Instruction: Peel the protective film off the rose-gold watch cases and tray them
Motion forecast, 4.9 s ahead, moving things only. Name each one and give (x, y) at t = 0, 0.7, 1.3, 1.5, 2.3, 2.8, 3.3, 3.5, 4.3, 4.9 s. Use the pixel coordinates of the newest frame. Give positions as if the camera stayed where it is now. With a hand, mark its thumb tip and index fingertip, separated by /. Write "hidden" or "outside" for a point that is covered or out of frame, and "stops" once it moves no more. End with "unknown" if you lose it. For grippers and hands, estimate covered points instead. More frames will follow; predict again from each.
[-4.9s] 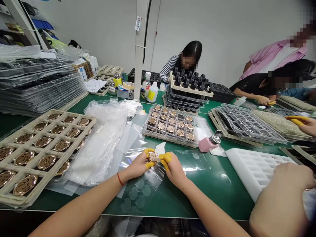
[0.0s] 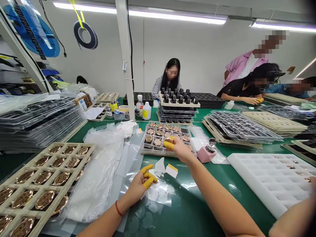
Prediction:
rose-gold watch case: (170, 142) (153, 177) (150, 174) (146, 169) (145, 169) (149, 173) (152, 175) stops
small white card with yellow edge: (172, 170) (172, 170) (172, 170) (172, 170) (172, 170) (172, 170) (172, 170) (172, 170) (170, 170) (154, 171)
small white wiping cloth: (159, 167) (158, 168) (153, 168) (155, 165) stops
left hand: (155, 177)/(153, 166) (158, 186)/(155, 171) (154, 180)/(152, 168) (152, 175)/(146, 162) (151, 174)/(147, 163) (153, 177)/(149, 165) (157, 183)/(154, 169) (157, 183)/(154, 170) (158, 182)/(154, 170) (158, 181)/(156, 171)
right hand: (164, 145)/(163, 143) (161, 166)/(161, 166) (155, 171)/(153, 171) (159, 172)/(157, 167) (159, 180)/(160, 182) (158, 181)/(158, 182) (155, 172)/(156, 177) (155, 173)/(156, 177) (174, 172)/(175, 171) (160, 175)/(156, 175)

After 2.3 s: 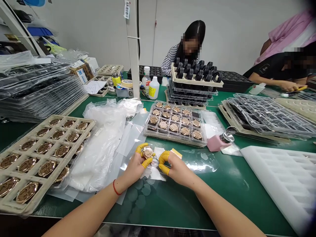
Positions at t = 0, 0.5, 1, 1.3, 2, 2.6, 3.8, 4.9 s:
rose-gold watch case: (147, 152) (151, 156) (154, 160) (154, 160) (155, 160) (154, 161) (157, 162) (178, 110)
small white card with yellow edge: (176, 154) (176, 154) (176, 154) (176, 154) (174, 155) (157, 155) (173, 155) (173, 155)
left hand: (153, 158)/(149, 146) (155, 162)/(152, 148) (159, 168)/(157, 153) (159, 168)/(157, 154) (159, 167)/(157, 154) (160, 166)/(159, 156) (160, 169)/(160, 153) (158, 165)/(158, 153)
right hand: (162, 165)/(162, 168) (160, 165)/(160, 167) (158, 158)/(158, 163) (158, 158)/(158, 162) (178, 157)/(179, 157) (162, 159)/(158, 159) (162, 154)/(159, 146) (176, 107)/(178, 107)

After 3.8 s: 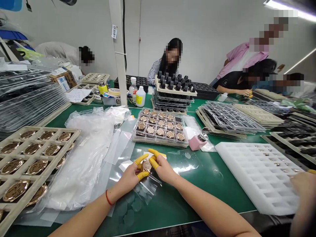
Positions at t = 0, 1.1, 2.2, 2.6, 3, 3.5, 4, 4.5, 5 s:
rose-gold watch case: (147, 165) (164, 116) hidden hidden hidden hidden hidden hidden hidden
rose-gold watch case: hidden hidden (142, 164) (142, 163) (135, 155) (139, 158) (142, 161) (145, 166) (144, 166)
small white wiping cloth: (148, 154) (148, 154) (143, 167) (146, 161) (149, 157) stops
left hand: (150, 171)/(149, 157) (148, 168)/(147, 157) (148, 173)/(149, 159) (149, 172)/(148, 159) (141, 159)/(136, 148) (143, 165)/(141, 151) (146, 169)/(145, 156) (149, 174)/(150, 160) (149, 173)/(148, 160)
right hand: (151, 157)/(148, 150) (162, 114)/(163, 114) (146, 167)/(144, 169) (146, 165)/(143, 167) (149, 169)/(146, 159) (151, 163)/(149, 162) (151, 163)/(152, 166) (147, 163)/(149, 167) (155, 161)/(154, 158)

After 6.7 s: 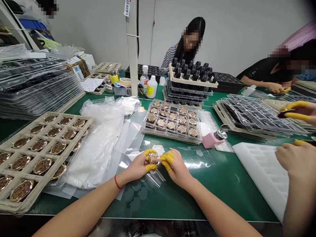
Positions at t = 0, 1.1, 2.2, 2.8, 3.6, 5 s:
rose-gold watch case: (154, 159) (157, 136) hidden hidden hidden hidden
rose-gold watch case: hidden hidden (161, 111) (151, 157) (152, 158) (154, 158)
small white card with yellow edge: (161, 159) hidden (173, 149) stops
small white wiping cloth: (158, 149) (158, 149) (158, 149) (158, 150) (156, 156) (156, 146)
left hand: (159, 167)/(158, 153) (157, 165)/(155, 148) (155, 161)/(155, 150) (156, 166)/(156, 150) (158, 166)/(158, 152) (159, 164)/(157, 151)
right hand: (166, 162)/(158, 161) (159, 135)/(158, 130) (157, 117)/(158, 111) (161, 148)/(160, 147) (155, 159)/(152, 160) (160, 154)/(160, 158)

